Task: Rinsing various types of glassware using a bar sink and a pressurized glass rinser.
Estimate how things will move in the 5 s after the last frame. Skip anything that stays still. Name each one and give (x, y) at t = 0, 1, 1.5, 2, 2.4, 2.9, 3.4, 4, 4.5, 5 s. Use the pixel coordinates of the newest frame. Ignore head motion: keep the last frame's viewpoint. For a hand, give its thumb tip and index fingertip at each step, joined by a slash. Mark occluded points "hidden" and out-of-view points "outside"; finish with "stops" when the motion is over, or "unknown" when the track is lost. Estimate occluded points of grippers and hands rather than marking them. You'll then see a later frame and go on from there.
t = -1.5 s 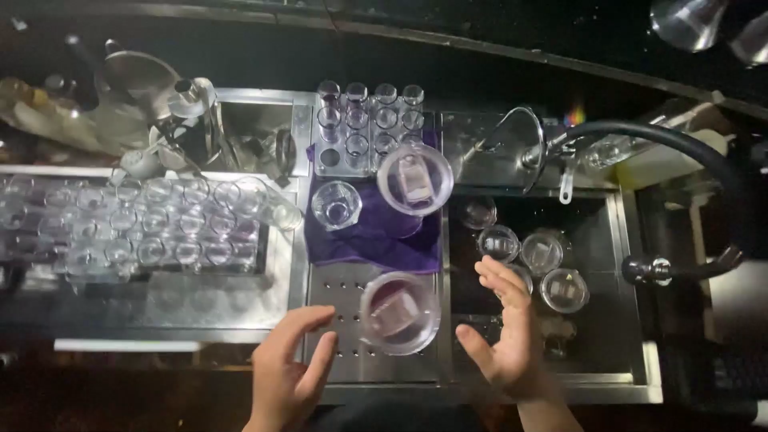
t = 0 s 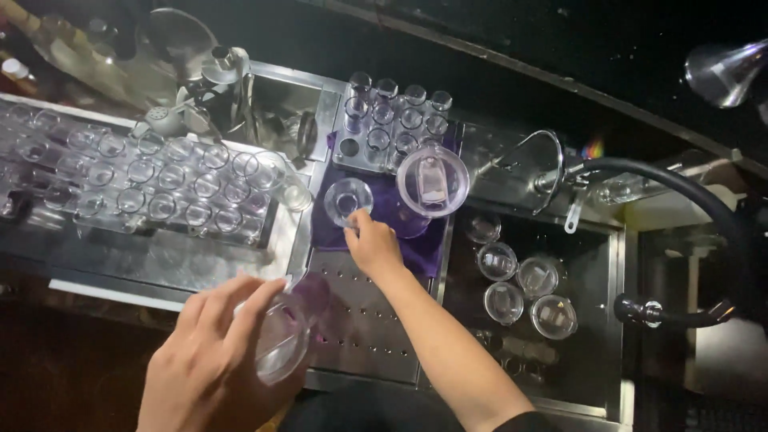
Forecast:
tall glass with red base: (296, 317) (358, 193) stops
clear round plastic lid: (274, 338) (352, 182) (339, 307) (379, 327) (399, 337) (376, 327) (438, 330) (496, 349) (482, 335) (484, 334)
clear round plastic lid: (432, 181) (432, 181) (432, 181) (432, 181) (437, 188) (468, 285) (485, 353) (514, 381) (498, 363) (500, 361)
small clear glass tumbler: (348, 202) (559, 143) (545, 145) stops
left hand: (302, 360)/(278, 282) (380, 217)/(355, 145) (403, 327)/(348, 273) (380, 355)/(397, 316) (403, 340)/(418, 307) (362, 305)/(390, 297) (441, 333)/(449, 321) (493, 346)/(509, 351) (478, 333)/(494, 335) (481, 331)/(496, 334)
right hand: (350, 230)/(353, 224) (548, 166)/(541, 162) (607, 262)/(617, 264) (387, 322)/(396, 336) (411, 224)/(442, 149) (438, 327)/(476, 253) (514, 351)/(473, 346) (540, 339)/(554, 298) (572, 310)/(563, 303) (623, 317)/(633, 305)

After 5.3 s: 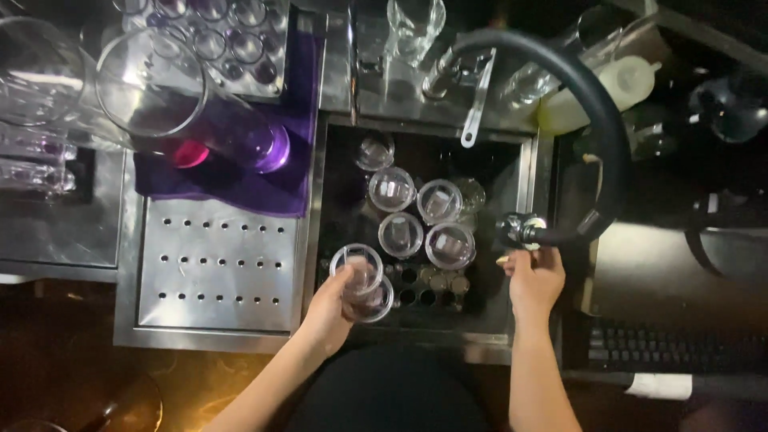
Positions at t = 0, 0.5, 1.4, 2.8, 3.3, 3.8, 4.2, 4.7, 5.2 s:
clear round plastic lid: (356, 268) (352, 271) (355, 254) (367, 244) (393, 221) (393, 223) (401, 221) (384, 193) (389, 193)
clear round plastic lid: (368, 296) (365, 299) (366, 278) (350, 238) hidden hidden hidden (396, 228) (401, 232)
clear round plastic lid: (450, 245) (450, 244) (395, 271) hidden hidden (428, 216) (460, 221) stops
black curved faucet hose with spray head: (602, 106) (602, 106) (602, 106) (515, 118) (522, 111) stops
left hand: (349, 267)/(374, 268) (347, 271)/(353, 266) (359, 259)/(331, 226) (369, 239)/(350, 219) (408, 226)/(383, 198) (399, 222)/(392, 203) (403, 231)/(389, 205) (383, 202)/(378, 208) (383, 204)/(383, 209)
right hand: (523, 256)/(520, 246) (430, 266)/(468, 215) (401, 268)/(399, 250) (478, 97)/(462, 100) (499, 83)/(515, 64) (434, 231)/(435, 210) (464, 229)/(470, 209) (460, 232)/(468, 216) (466, 233)/(478, 216)

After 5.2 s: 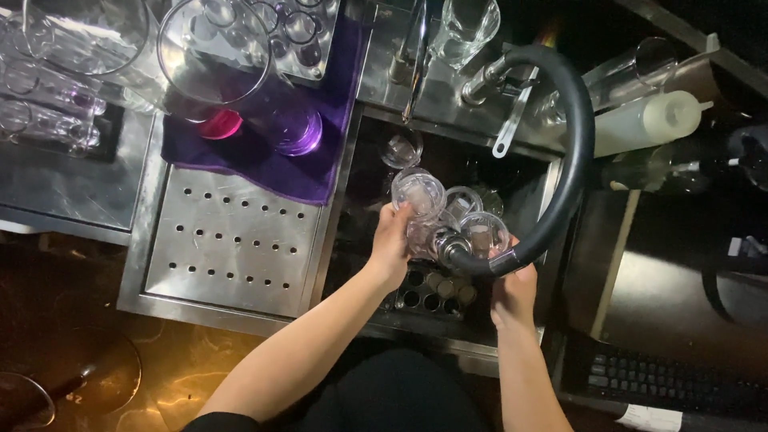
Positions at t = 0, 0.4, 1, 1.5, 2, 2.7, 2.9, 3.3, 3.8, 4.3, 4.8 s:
clear round plastic lid: (418, 194) (389, 211) (414, 236) (410, 239) (366, 255) (285, 315) (189, 306) (52, 238) (59, 207) (52, 186) (49, 192)
clear round plastic lid: (425, 235) (401, 240) hidden hidden hidden (313, 332) (224, 312) (72, 222) (113, 183) (93, 190) (91, 184)
clear round plastic lid: (482, 236) (456, 244) (458, 234) (451, 242) (421, 240) (387, 289) (316, 280) (144, 218) (135, 169) stops
left hand: (411, 204)/(409, 210) (385, 219)/(376, 219) (404, 258)/(396, 231) (389, 256)/(389, 237) (351, 268)/(353, 263) (308, 348)/(308, 347) (211, 331)/(216, 328) (56, 247)/(58, 238) (110, 205)/(82, 183) (106, 219)/(73, 192) (305, 282)/(314, 271)
right hand: (489, 245)/(502, 229) (470, 255)/(477, 239) (473, 243)/(484, 226) (464, 259)/(469, 234) (442, 266)/(448, 261) (403, 314)/(397, 309) (333, 301)/(323, 295) (153, 229)/(156, 227) (151, 176)/(139, 172) (259, 276)/(254, 249) (435, 268)/(440, 257)

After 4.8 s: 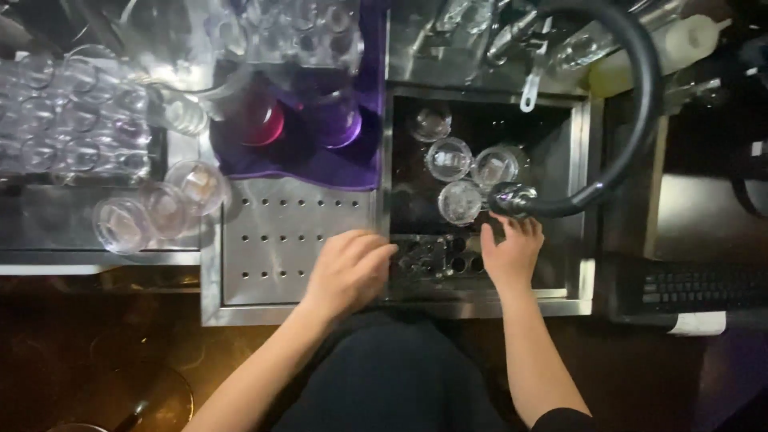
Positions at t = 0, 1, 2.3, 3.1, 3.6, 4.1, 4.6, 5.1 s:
clear round plastic lid: (461, 202) (461, 199) (468, 200) (432, 208) (437, 226) (397, 242) (321, 262) (54, 277)
clear round plastic lid: (449, 158) (446, 161) (516, 163) (495, 201) (489, 189) (469, 223) (441, 230) (233, 240)
left hand: (386, 261)/(394, 248) (449, 218)/(447, 221) (444, 204)/(447, 209) (411, 224)/(415, 221) (425, 243)/(426, 241) (378, 261)/(382, 258) (312, 271)/(316, 265) (33, 293)/(46, 286)
right hand: (488, 227)/(491, 216) (461, 156)/(465, 159) (529, 176)/(533, 154) (514, 206)/(520, 214) (516, 197)/(515, 212) (471, 233)/(487, 235) (447, 242)/(454, 239) (246, 240)/(254, 231)

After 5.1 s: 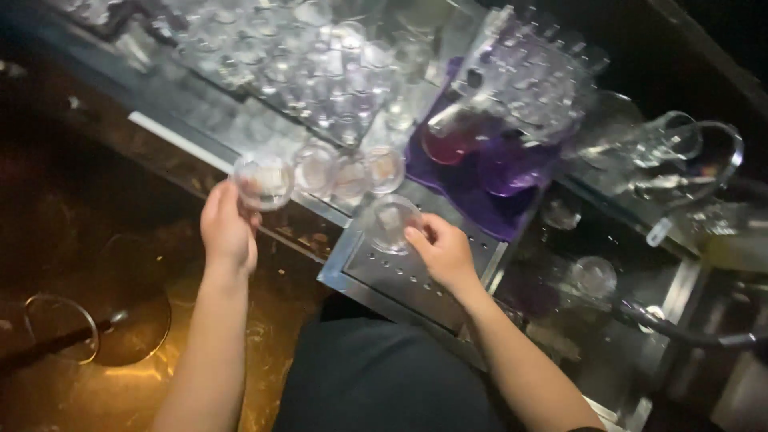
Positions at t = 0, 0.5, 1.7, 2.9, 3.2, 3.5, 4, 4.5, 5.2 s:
clear round plastic lid: (263, 181) (247, 148) (256, 139) stops
clear round plastic lid: (391, 224) (302, 162) (290, 155) stops
clear round plastic lid: (592, 278) (592, 278) (592, 278) (590, 276) (582, 274) (605, 276) (627, 280) (657, 315) (685, 343)
clear round plastic lid: (560, 212) (560, 212) (560, 212) hidden hidden hidden (556, 211) (585, 247) (586, 291)
left hand: (233, 184)/(244, 184) (206, 142)/(225, 147) (339, 226)/(340, 210) (564, 228)/(552, 204) (560, 235)/(558, 202) (570, 231)/(565, 200) (552, 216)/(549, 206) (570, 235)/(565, 240) (563, 284)/(570, 284)
right hand: (407, 231)/(411, 226) (303, 160)/(317, 138) (397, 241)/(399, 224) (595, 277)/(601, 275) (591, 280)/(593, 275) (610, 279)/(614, 271) (631, 288)/(638, 275) (670, 324)/(677, 321) (698, 342)/(698, 337)

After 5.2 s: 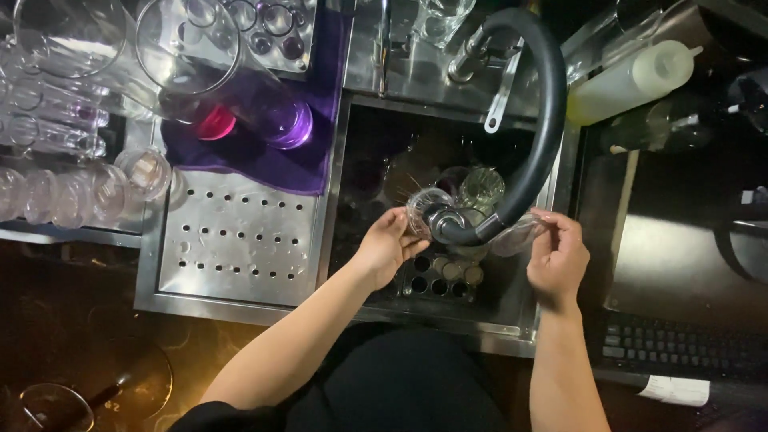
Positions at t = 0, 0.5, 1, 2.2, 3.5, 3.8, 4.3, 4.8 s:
clear round plastic lid: (516, 234) (499, 238) (478, 234) (428, 217) (437, 273) (407, 292) (378, 324) (421, 257)
clear round plastic lid: (428, 212) (411, 219) (414, 215) (369, 230) (342, 291) (334, 296) (360, 296) (421, 226)
left hand: (400, 215)/(414, 210) (382, 220)/(396, 215) (402, 220)/(401, 214) (343, 226)/(360, 225) (338, 296)/(342, 297) (336, 290)/(339, 295) (349, 281)/(346, 289) (386, 230)/(390, 214)
right hand: (544, 225)/(542, 219) (520, 236)/(525, 228) (480, 247)/(485, 240) (437, 229)/(432, 231) (454, 282)/(465, 273) (428, 291)/(435, 282) (380, 280)/(377, 283) (441, 240)/(450, 226)

